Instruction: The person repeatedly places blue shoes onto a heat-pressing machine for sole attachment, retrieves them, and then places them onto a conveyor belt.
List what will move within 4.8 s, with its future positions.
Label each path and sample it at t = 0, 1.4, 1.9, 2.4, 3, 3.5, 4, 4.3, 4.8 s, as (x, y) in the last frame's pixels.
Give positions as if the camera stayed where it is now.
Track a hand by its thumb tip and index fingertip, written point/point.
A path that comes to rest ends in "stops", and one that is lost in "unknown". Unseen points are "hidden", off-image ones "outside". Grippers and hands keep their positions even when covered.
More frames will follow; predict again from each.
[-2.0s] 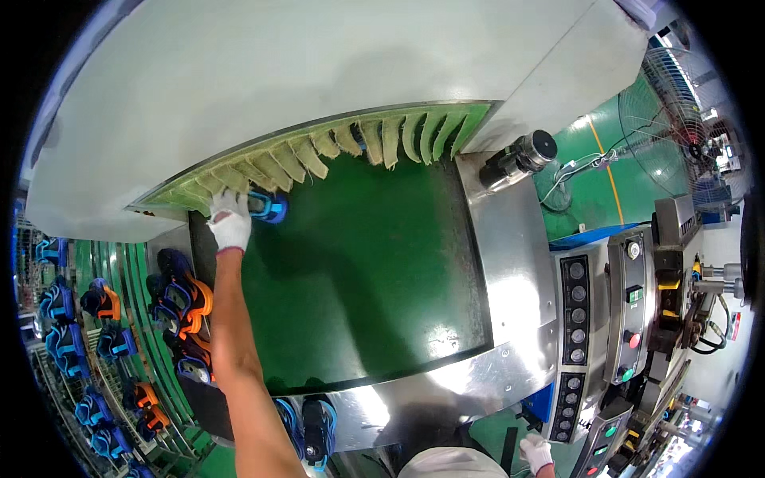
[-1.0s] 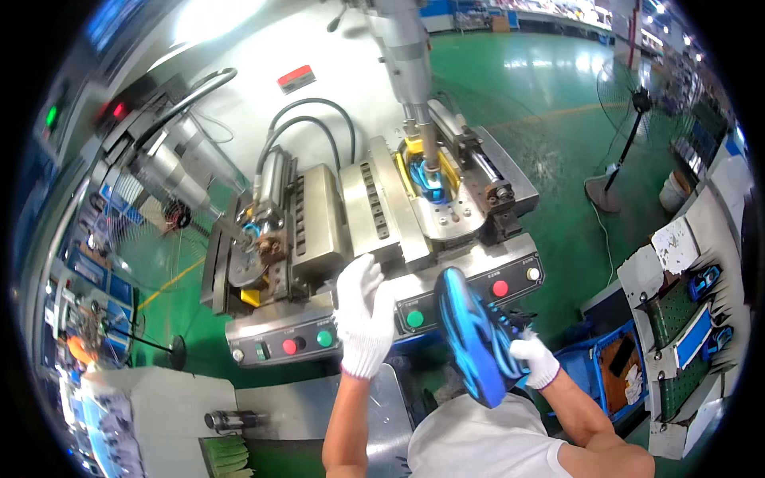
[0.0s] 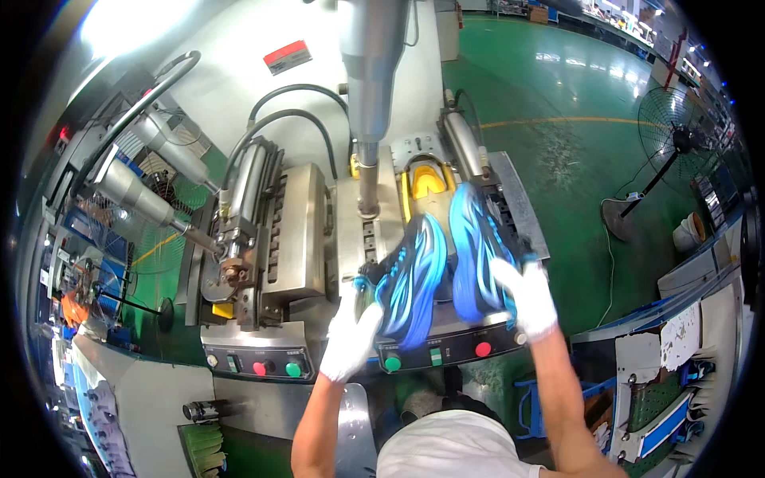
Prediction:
blue and black sneaker: (484, 253) hidden hidden (417, 189) stops
blue and black sneaker: (409, 282) (318, 425) stops
blue and black sneaker: hidden (225, 462) (241, 454) (289, 474) (336, 366) (308, 334) (305, 331) (324, 330) (266, 243)
blue and black sneaker: (225, 247) (225, 247) (225, 247) (225, 247) (225, 247) (225, 247) (248, 241) (232, 249) (243, 424)
left hand: (376, 309)/(362, 286) (221, 460)/(214, 459) (245, 453)/(235, 455) outside/(297, 465) (229, 351)/(213, 335) (224, 307)/(219, 290) (259, 254)/(248, 235) (237, 252)/(220, 235) (266, 440)/(246, 432)
right hand: (495, 268)/(498, 263) (494, 387)/(499, 362) (453, 424)/(464, 404) outside/(292, 454) (379, 388)/(363, 351) (353, 363)/(343, 331) (338, 379)/(349, 331) (367, 358)/(368, 335) (260, 235)/(263, 233)

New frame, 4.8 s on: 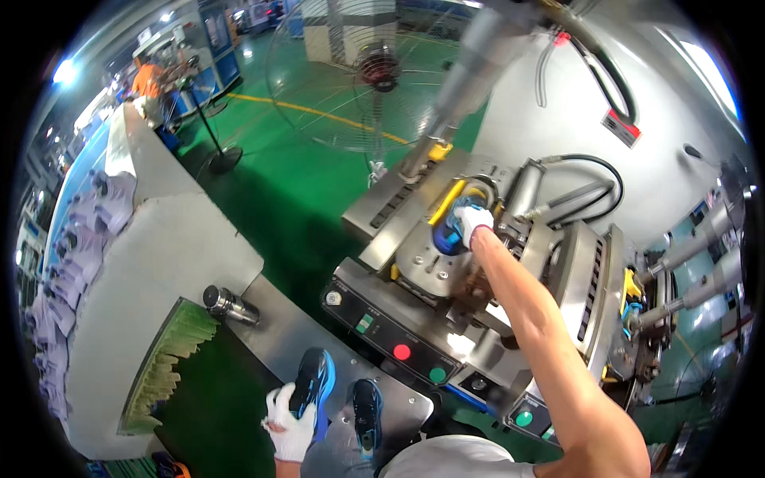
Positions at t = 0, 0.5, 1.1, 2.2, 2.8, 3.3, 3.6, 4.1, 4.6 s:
blue and black sneaker: (367, 416) (367, 416) (367, 416) outside hidden hidden hidden hidden hidden
blue and black sneaker: (457, 225) (458, 221) (446, 211) stops
blue and black sneaker: (313, 388) (329, 422) (336, 423) outside outside hidden hidden hidden hidden
blue and black sneaker: hidden (156, 413) (156, 413) (156, 413) (156, 413) (156, 413) (156, 413) (159, 416) (248, 457)
left hand: (310, 411)/(291, 389) (348, 439)/(319, 423) (357, 440)/(335, 429) outside outside (247, 422)/(240, 414) (230, 438)/(217, 427) (151, 420)/(149, 420) (238, 456)/(235, 451)
right hand: (452, 211)/(453, 211) (449, 200)/(448, 204) (395, 414)/(407, 375) outside unknown

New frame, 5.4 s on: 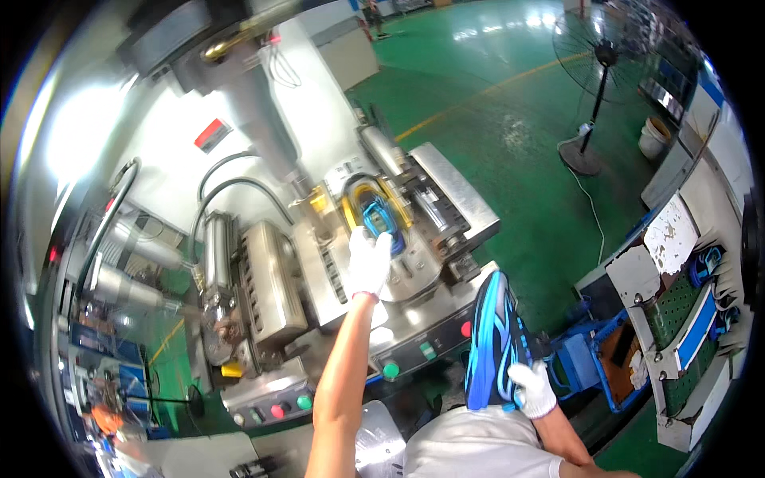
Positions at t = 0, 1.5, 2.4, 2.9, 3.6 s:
blue and black sneaker: (378, 220) (357, 446) stops
blue and black sneaker: (498, 344) (337, 234) stops
blue and black sneaker: hidden hidden outside outside (276, 454)
left hand: (386, 237)/(360, 230) (380, 444)/(363, 452) outside outside (232, 438)/(213, 429)
right hand: (509, 371)/(508, 367) (372, 289)/(367, 255) (508, 415)/(520, 383) (402, 469)/(397, 444) (343, 445)/(332, 425)

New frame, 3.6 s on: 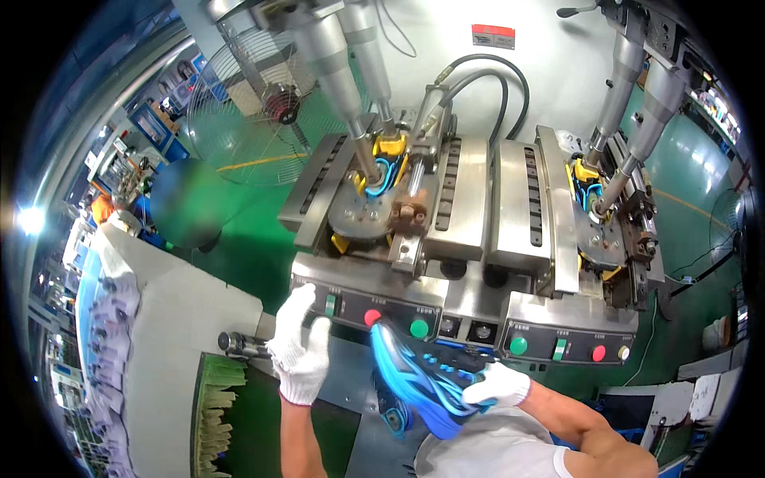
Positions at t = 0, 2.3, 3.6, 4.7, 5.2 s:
blue and black sneaker: (393, 406) (393, 406) (503, 433) hidden hidden
blue and black sneaker: (384, 173) (359, 400) (476, 420) (691, 436) (687, 436)
blue and black sneaker: (428, 376) (406, 186) (429, 215) hidden hidden
left hand: (332, 318)/(316, 293) (388, 420)/(357, 411) (459, 440)/(447, 415) (670, 458)/(686, 442) (683, 438)/(699, 420)
right hand: (457, 395)/(443, 367) (397, 183)/(400, 183) (509, 446)/(534, 427) unknown

